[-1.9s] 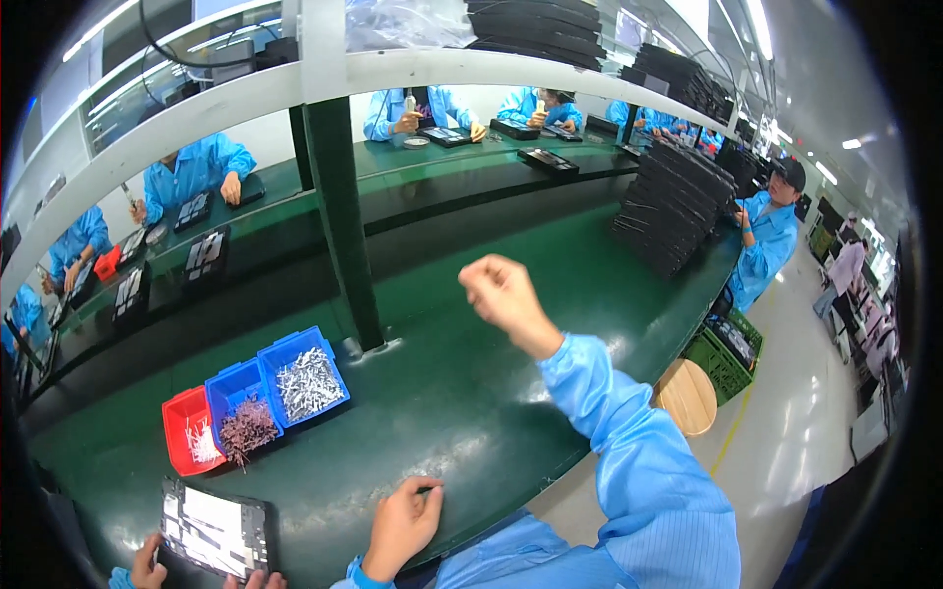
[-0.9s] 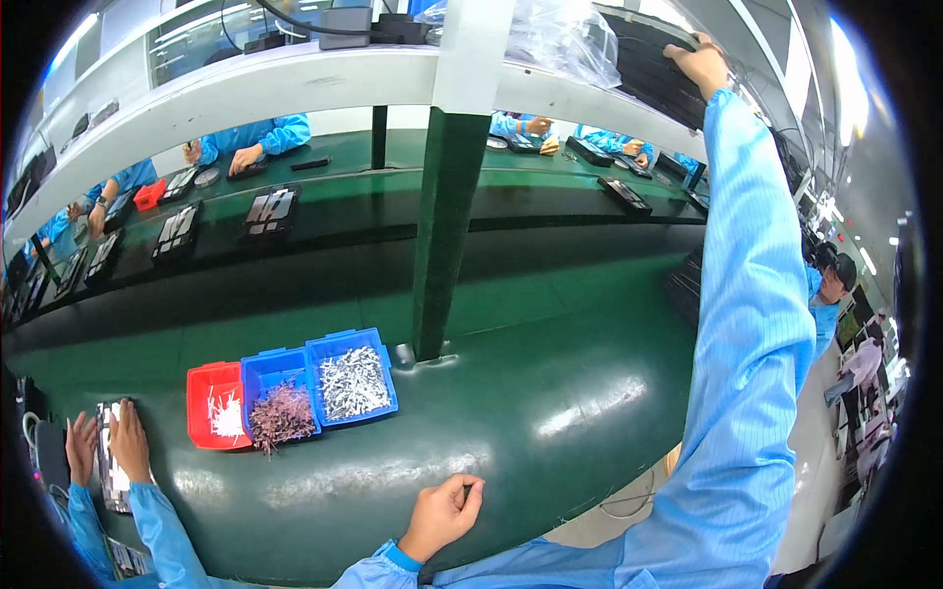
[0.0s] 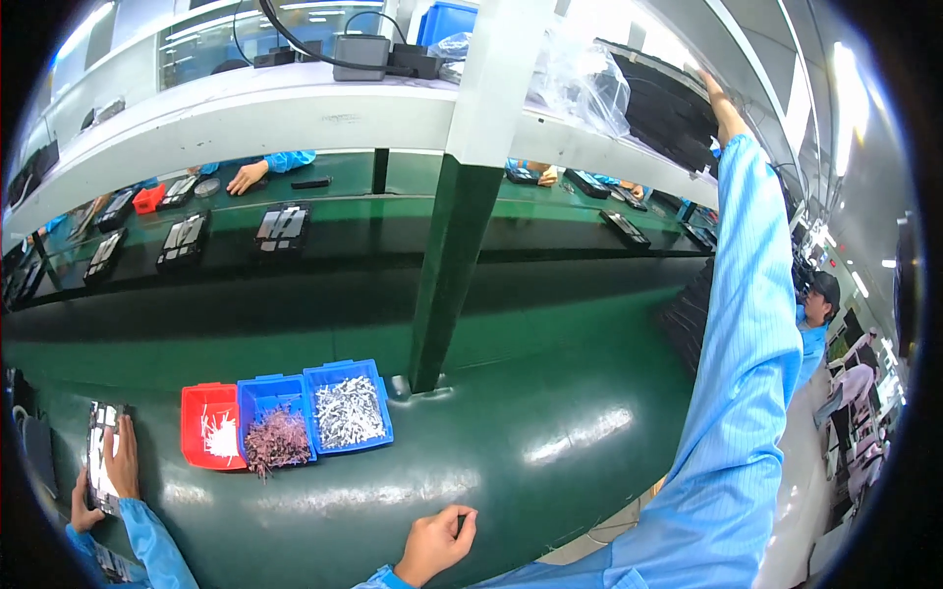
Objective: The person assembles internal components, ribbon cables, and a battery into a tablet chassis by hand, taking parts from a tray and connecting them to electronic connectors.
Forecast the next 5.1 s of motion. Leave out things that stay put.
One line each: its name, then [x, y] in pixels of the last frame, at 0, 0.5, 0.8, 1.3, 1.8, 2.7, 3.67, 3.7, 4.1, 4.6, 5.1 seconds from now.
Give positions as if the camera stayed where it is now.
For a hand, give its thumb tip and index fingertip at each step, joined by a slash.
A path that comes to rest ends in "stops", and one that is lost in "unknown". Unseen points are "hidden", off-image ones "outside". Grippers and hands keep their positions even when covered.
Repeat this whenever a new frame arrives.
open tablet chassis with ribbon cables: [648, 56] [655, 60] [656, 56] [736, 150] [494, 508] [424, 545] [421, 554] stops
left hand: [474, 517]/[469, 515] [480, 516]/[476, 517] [475, 517]/[471, 516] [473, 514]/[470, 514] [359, 497]/[366, 489] [398, 568]/[367, 524] [365, 545]/[359, 528] [359, 538]/[357, 527] [357, 527]/[354, 525] [360, 526]/[351, 521] [366, 539]/[354, 529]
right hand: [697, 70]/[715, 85] [697, 63]/[705, 73] [701, 45]/[706, 64] [767, 173]/[759, 170] [584, 521]/[580, 511] [474, 549]/[487, 523] [457, 515]/[464, 500] [451, 503]/[454, 486] [412, 476]/[402, 462] [409, 480]/[414, 472] [409, 499]/[410, 493]

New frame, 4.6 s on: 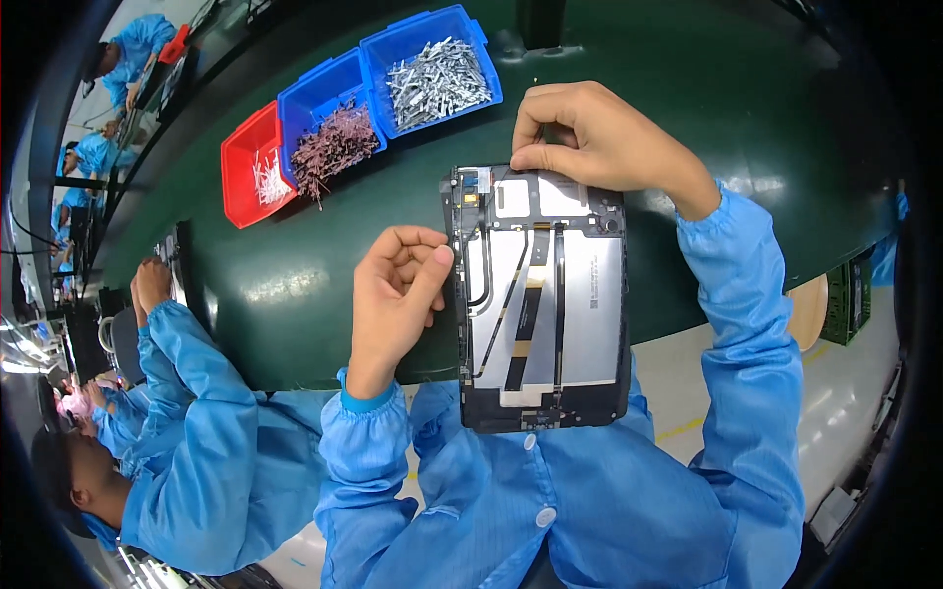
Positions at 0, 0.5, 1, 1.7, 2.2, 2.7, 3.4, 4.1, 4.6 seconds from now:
left hand: [450, 248]/[439, 244] [458, 271]/[441, 255] [454, 260]/[440, 246] [456, 249]/[434, 239] [457, 241]/[434, 231] [458, 242]/[433, 219] [462, 216]/[466, 174] [456, 223]/[458, 193] [544, 298]/[517, 260]
right hand: [524, 162]/[531, 153] [523, 194]/[525, 186] [516, 189]/[527, 184] [527, 195]/[530, 192] [538, 212]/[542, 205] [543, 238]/[559, 226] [555, 247]/[562, 240] [587, 216]/[595, 214] [590, 220]/[600, 215]

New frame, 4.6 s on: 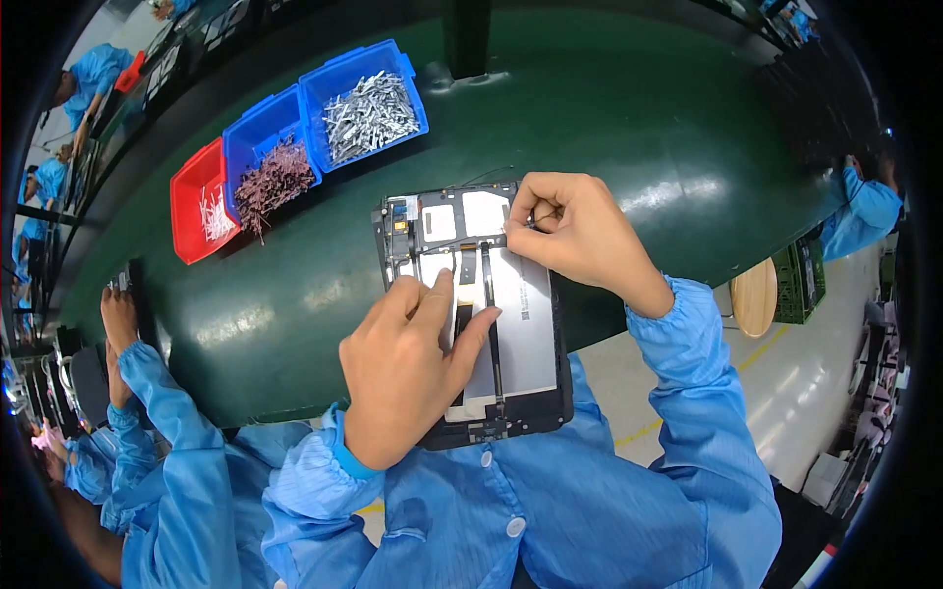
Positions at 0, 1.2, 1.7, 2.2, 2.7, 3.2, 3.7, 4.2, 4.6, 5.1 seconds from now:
left hand: [480, 316]/[451, 281] [467, 285]/[447, 266] [498, 256]/[490, 229] [507, 245]/[498, 230] [510, 245]/[498, 229] [513, 236]/[509, 210] [544, 246]/[536, 227] [518, 233]/[511, 225] [511, 230]/[504, 223] [511, 231]/[512, 208]
right hand: [520, 238]/[530, 232] [526, 265]/[535, 260] [557, 251]/[563, 254] [559, 255]/[563, 259] [559, 250]/[562, 252] [559, 253]/[564, 257] [556, 227]/[559, 223] [540, 248]/[552, 229] [536, 246]/[553, 222] [533, 238]/[542, 203]

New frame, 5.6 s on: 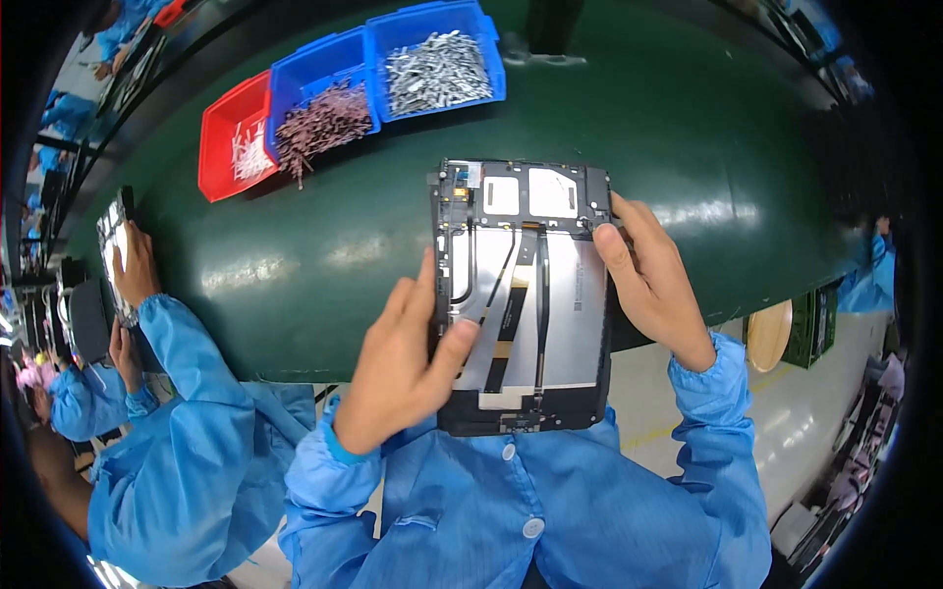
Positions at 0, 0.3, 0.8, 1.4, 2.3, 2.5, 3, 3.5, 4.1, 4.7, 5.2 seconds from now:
left hand: [469, 321]/[429, 254] [478, 332]/[429, 263] [429, 278]/[426, 259] [440, 306]/[437, 284] [453, 345]/[439, 325] [455, 366]/[437, 346] [457, 362]/[441, 340] [454, 346]/[431, 322] [446, 336]/[427, 308] [448, 327]/[424, 306] [443, 316]/[424, 290]
right hand: [598, 235]/[601, 190] [586, 224]/[592, 183] [483, 222]/[471, 204] [497, 234]/[492, 218] [512, 338]/[514, 326] [508, 329]/[516, 321] [480, 307]/[487, 297] [469, 287]/[475, 274] [468, 265]/[482, 255] [469, 266]/[483, 256] [458, 255]/[470, 244]

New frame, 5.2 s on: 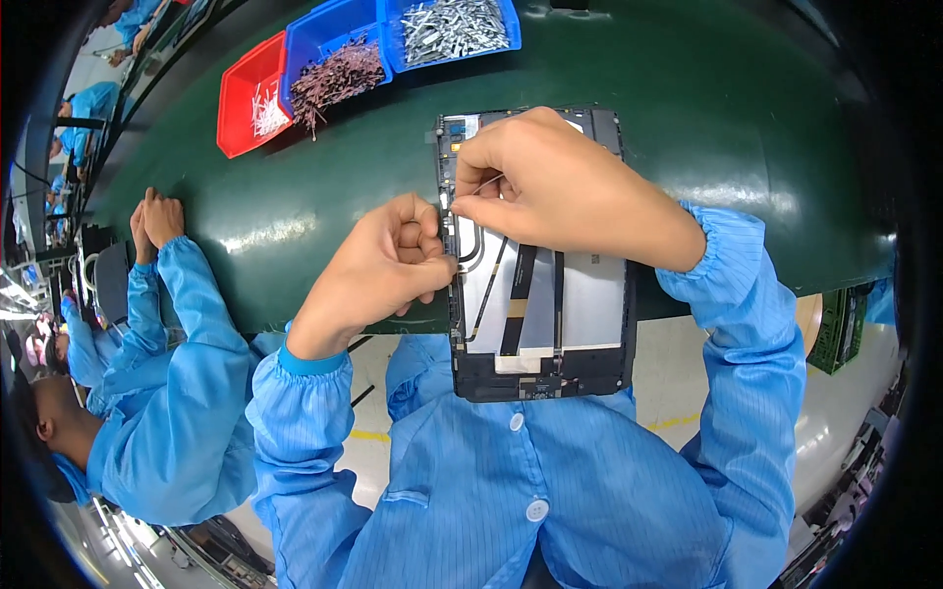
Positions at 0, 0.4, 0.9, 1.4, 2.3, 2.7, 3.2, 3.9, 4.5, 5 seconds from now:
small pink-backed adhesive strip: hidden hidden hidden hidden hidden hidden hidden hidden [327, 68] [425, 125]
left hand: [453, 268]/[435, 241] [450, 273]/[433, 242] [450, 251]/[430, 223] [448, 243]/[427, 215] [450, 192]/[425, 175] [453, 184]/[423, 169] [456, 180]/[431, 170] [388, 97]/[377, 84] [328, 74]/[326, 74] [400, 141]/[404, 123]
right hand: [469, 203]/[483, 193] [473, 188]/[472, 179] [469, 186]/[480, 178] [469, 180]/[478, 172] [477, 160]/[486, 148] [482, 156]/[495, 147] [533, 58]/[539, 54] [515, 51]/[522, 49] [530, 63]/[534, 62] [469, 155]/[463, 104]

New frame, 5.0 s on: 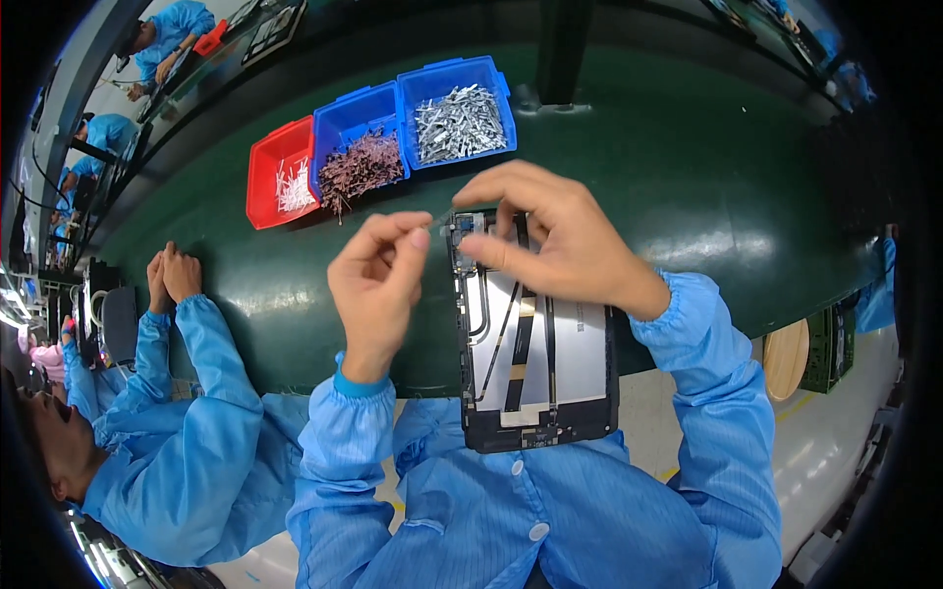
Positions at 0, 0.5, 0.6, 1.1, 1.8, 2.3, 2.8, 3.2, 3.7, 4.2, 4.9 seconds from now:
small pink-backed adhesive strip: [439, 221] [458, 271] [458, 269] [458, 275] [456, 276] [460, 275] [461, 276] hidden hidden hidden hidden
left hand: [419, 234]/[421, 218] [446, 280]/[446, 264] [443, 281]/[447, 264] [444, 277]/[440, 267] [450, 278]/[445, 279] [443, 281]/[438, 282] [441, 283]/[437, 283] [448, 280]/[442, 276] [466, 277]/[455, 267] [439, 256]/[439, 257] [456, 252]/[454, 238]
right hand: [477, 248]/[471, 206] [480, 274]/[476, 267] [479, 273]/[475, 266] [477, 283]/[481, 274] [479, 285]/[484, 280] [483, 286]/[493, 282] [482, 287]/[493, 286] [504, 276]/[511, 274] [494, 227]/[502, 227] [451, 149]/[449, 141] [475, 261]/[480, 256]

